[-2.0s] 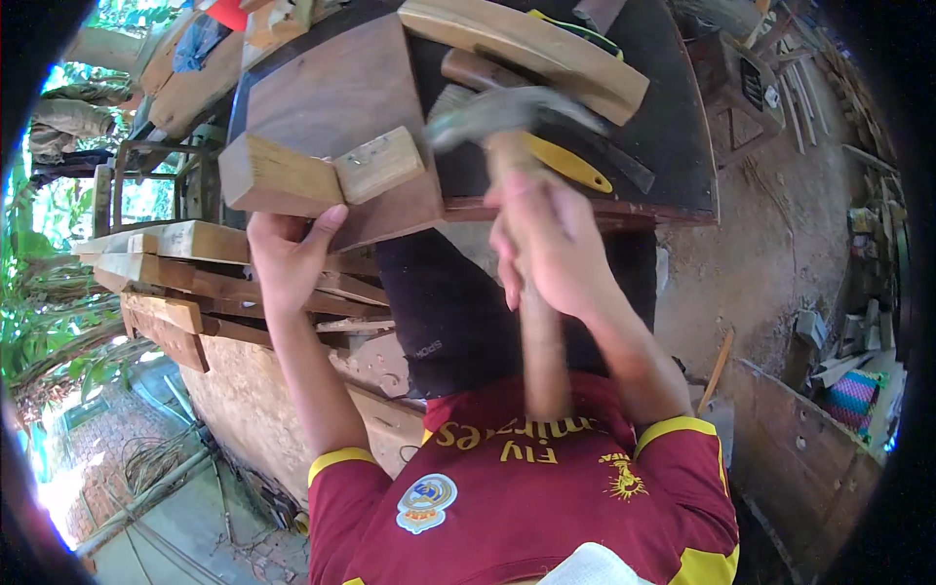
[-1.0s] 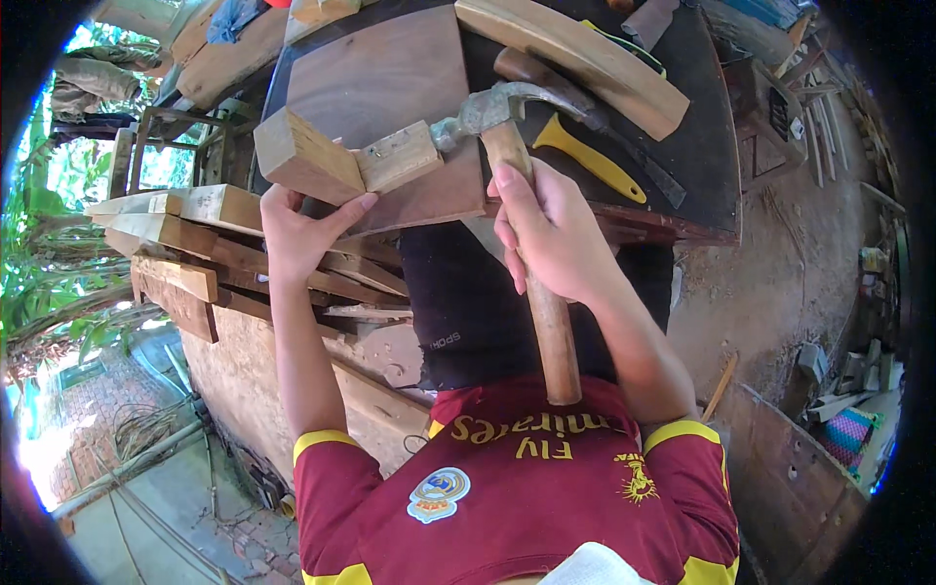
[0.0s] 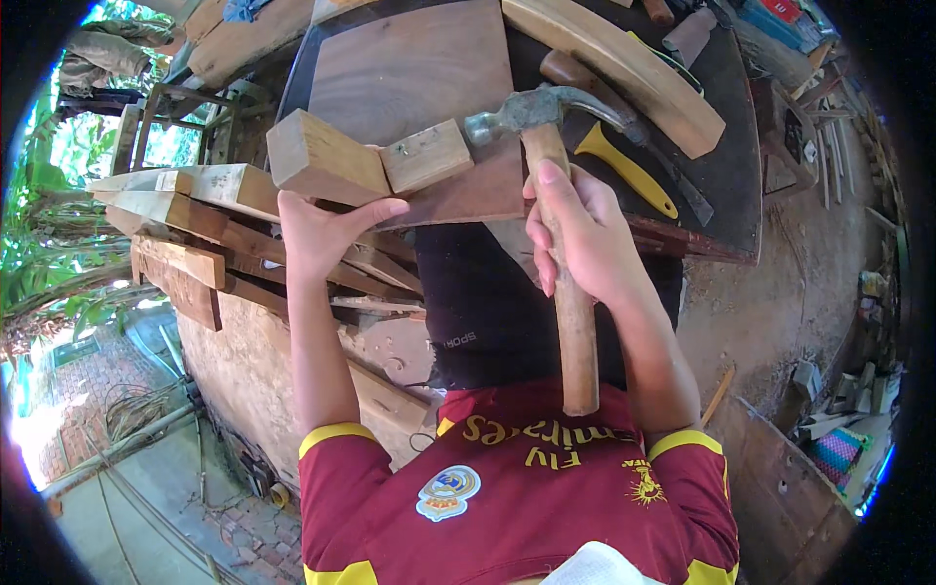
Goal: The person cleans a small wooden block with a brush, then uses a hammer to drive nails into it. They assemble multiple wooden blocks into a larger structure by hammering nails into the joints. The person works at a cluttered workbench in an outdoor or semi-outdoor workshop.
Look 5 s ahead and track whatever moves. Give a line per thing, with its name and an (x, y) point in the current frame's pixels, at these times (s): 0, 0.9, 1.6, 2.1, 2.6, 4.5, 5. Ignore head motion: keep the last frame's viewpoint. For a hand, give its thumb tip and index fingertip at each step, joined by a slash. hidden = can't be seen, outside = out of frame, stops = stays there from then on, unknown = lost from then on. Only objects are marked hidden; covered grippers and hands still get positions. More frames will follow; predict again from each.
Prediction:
claw hammer with wooden handle: (560, 216) (620, 202) (549, 246) (564, 264) (714, 352) (697, 354) (693, 354)
thick light wooden block: (325, 159) (335, 171) (323, 172) (327, 164) (324, 180) stops
left hand: (399, 207)/(365, 158) (293, 131)/(311, 117) (292, 128)/(307, 118) (267, 135)/(292, 69) (363, 221)/(234, 211) unknown
right hand: (542, 162)/(526, 197) (624, 141)/(583, 165) (529, 195)/(528, 220) (540, 231)/(539, 241) (698, 351)/(703, 344) (694, 339)/(687, 338) (691, 339)/(687, 331)

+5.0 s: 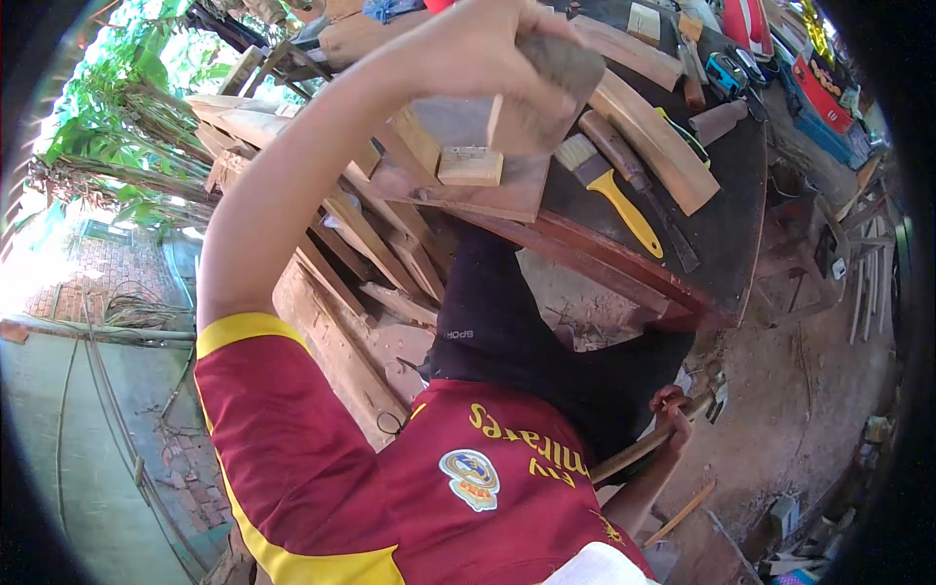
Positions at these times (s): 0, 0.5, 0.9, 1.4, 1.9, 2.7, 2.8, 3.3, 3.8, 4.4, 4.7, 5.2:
claw hammer with wooden handle: (670, 429) (665, 419) (666, 415) (661, 414) (663, 415) (643, 358) (619, 318) (579, 246) (561, 246) stops
thick light wooden block: (409, 143) (409, 143) (409, 143) (409, 143) (409, 143) (409, 143) (409, 143) (416, 141) (417, 142) (448, 151) (450, 137) (436, 142)
wooden block with weathered gray end: (544, 95) (547, 142) (530, 147) (516, 157) (513, 157) (499, 139) (499, 139) (511, 144) stops
left hand: (571, 94)/(582, 64) (536, 144)/(562, 111) (534, 128)/(550, 93) (520, 131)/(508, 103) (536, 139)/(504, 91) (456, 195)/(335, 113) (454, 203)/(357, 130) (459, 200)/(422, 161) (464, 203)/(450, 154) (455, 198)/(434, 151) (443, 183)/(426, 148) (436, 188)/(424, 148)
right hand: (672, 413)/(670, 406) (661, 404)/(659, 402) (659, 402)/(661, 398) (658, 402)/(658, 393) (657, 400)/(655, 399) (621, 379)/(614, 354) (601, 322)/(585, 282) (566, 208)/(570, 169) (536, 216)/(544, 187) (528, 217)/(543, 193) stops

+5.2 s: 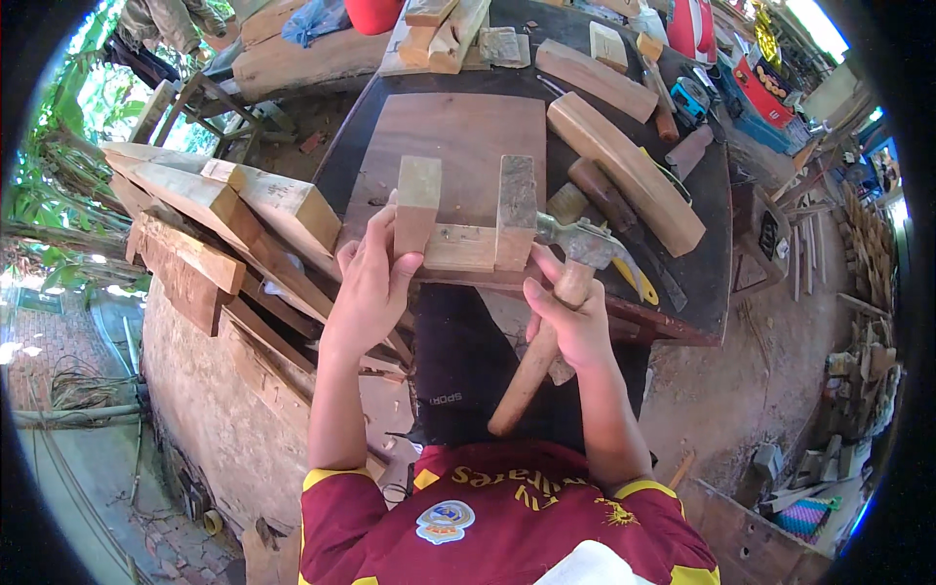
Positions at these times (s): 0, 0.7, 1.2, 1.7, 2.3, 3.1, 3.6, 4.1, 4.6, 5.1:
claw hammer with wooden handle: (560, 310) (558, 312) (564, 310) (599, 252) (558, 163) (526, 166) (541, 177) stops
thick light wooden block: (417, 206) (388, 214) (388, 213) (390, 215) (392, 219) (382, 221) stops
left hand: (413, 256)/(393, 209) (417, 275)/(402, 249) (436, 280)/(410, 207) (437, 283)/(408, 188) (439, 286)/(414, 196) (438, 280)/(413, 195) (440, 281)/(425, 228) (439, 282)/(419, 200) (440, 291)/(422, 225) (444, 282)/(423, 209)
right hand: (524, 285)/(526, 245) (522, 285)/(526, 245) (523, 283)/(529, 243) (552, 201)/(567, 211) (511, 127)/(529, 129) (554, 224)/(546, 156) (520, 273)/(528, 193) stops

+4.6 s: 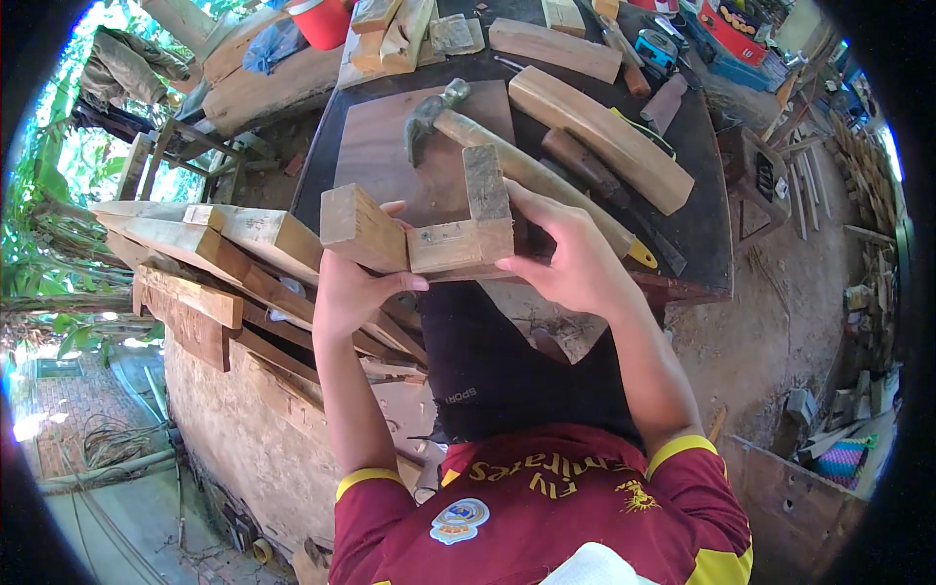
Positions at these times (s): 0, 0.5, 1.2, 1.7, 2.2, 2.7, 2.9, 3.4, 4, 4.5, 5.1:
claw hammer with wooden handle: (512, 161) (512, 161) (512, 164) (554, 145) (643, 246) (563, 302) (560, 306) (564, 314) (558, 283) (643, 312) (696, 279)
wooden block with weathered gray end: (488, 203) (491, 200) (523, 198) (508, 229) (516, 233) (517, 240) (515, 243) hidden hidden (520, 205) (513, 262)
left hand: (432, 291)/(404, 229) (435, 281)/(402, 212) (480, 250)/(367, 108) (490, 151)/(488, 119) (484, 166)/(512, 130) (485, 166)/(516, 134) (475, 167)/(514, 131) (483, 167)/(511, 135) (468, 168)/(508, 132) (478, 173)/(526, 137) (527, 300)/(528, 297)
right hand: (505, 260)/(503, 177) (506, 259)/(505, 177) (559, 220)/(565, 176) (597, 220)/(611, 188) (601, 325)/(608, 322) (535, 395)/(545, 387) (536, 396)/(547, 389) (534, 397)/(544, 390) (535, 369)/(546, 364) (575, 383)/(584, 384) (644, 344)/(643, 344)

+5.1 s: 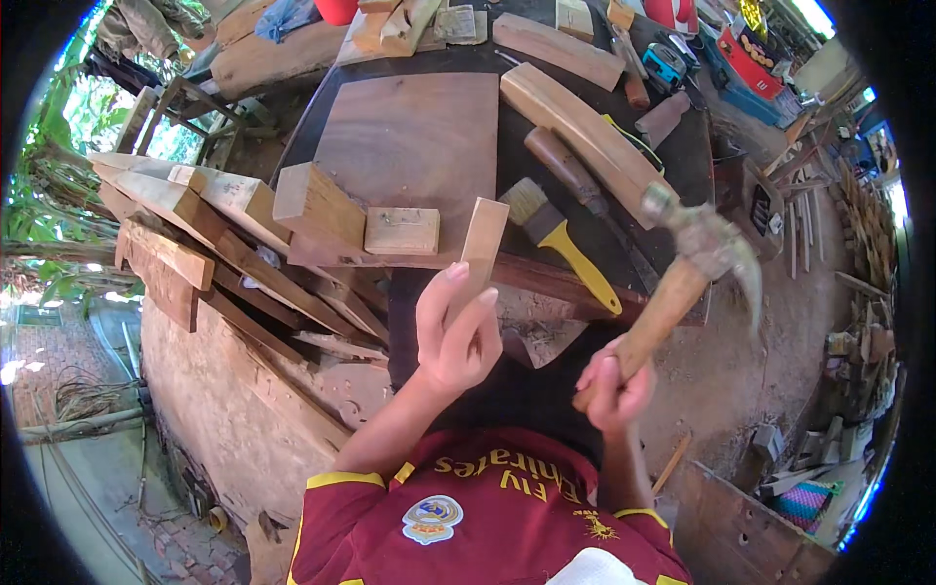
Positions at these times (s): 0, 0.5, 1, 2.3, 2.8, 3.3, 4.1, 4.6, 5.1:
claw hammer with wooden handle: (670, 300) (600, 237) (605, 238) (766, 259) (664, 245) (790, 300) (614, 238) (641, 279) (626, 453)
wooden block with weathered gray end: (478, 256) (487, 243) (484, 236) (496, 233) (494, 229) (488, 223) (491, 220) (490, 220) (482, 220)
left hand: (488, 296)/(487, 293) (503, 277)/(473, 295) (500, 268)/(467, 278) (482, 288)/(456, 249) (481, 282)/(455, 245) (473, 268)/(447, 236) (474, 267)/(451, 237) (476, 264)/(452, 232) (506, 335)/(473, 304)
right hand: (607, 358)/(605, 358) (621, 324)/(627, 311) (625, 326)/(630, 329) (725, 274)/(704, 250) (635, 271)/(630, 280) (774, 293)/(759, 246) (607, 254)/(618, 258) (624, 284)/(625, 294) (621, 474)/(610, 448)

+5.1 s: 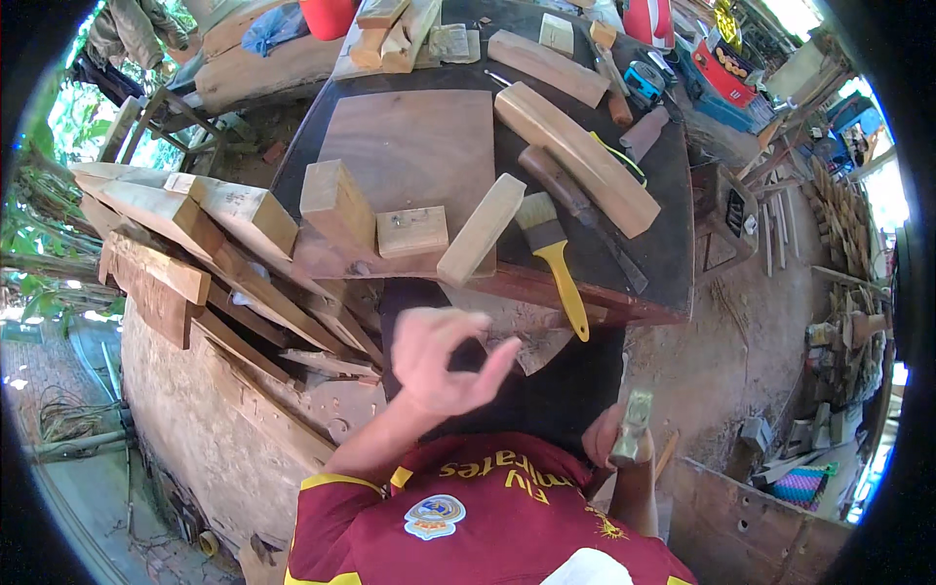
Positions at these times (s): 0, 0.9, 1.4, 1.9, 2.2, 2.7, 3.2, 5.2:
claw hammer with wooden handle: (626, 443) (591, 433) (661, 333) (617, 266) (562, 288) (621, 385) (600, 391) (550, 258)
thick light wooden block: (338, 209) (338, 209) (338, 209) (338, 209) (338, 209) (338, 209) (338, 209) (343, 154)
wooden block with weathered gray end: (481, 230) (481, 230) (487, 226) (492, 227) (493, 225) (471, 260) (500, 265) (481, 195)
left hand: (510, 338)/(481, 308) (548, 288)/(553, 312) (477, 294)/(433, 268) (476, 276)/(448, 252) (477, 280)/(449, 252) (445, 306)/(434, 302) (461, 295)/(466, 306) (344, 177)/(315, 135)
right hand: (623, 464)/(610, 441) (578, 452)/(578, 428) (656, 332)/(643, 320) (595, 247)/(582, 235) (541, 289)/(538, 276) (618, 366)/(605, 353) (594, 387)/(580, 363) (493, 252)/(532, 212)

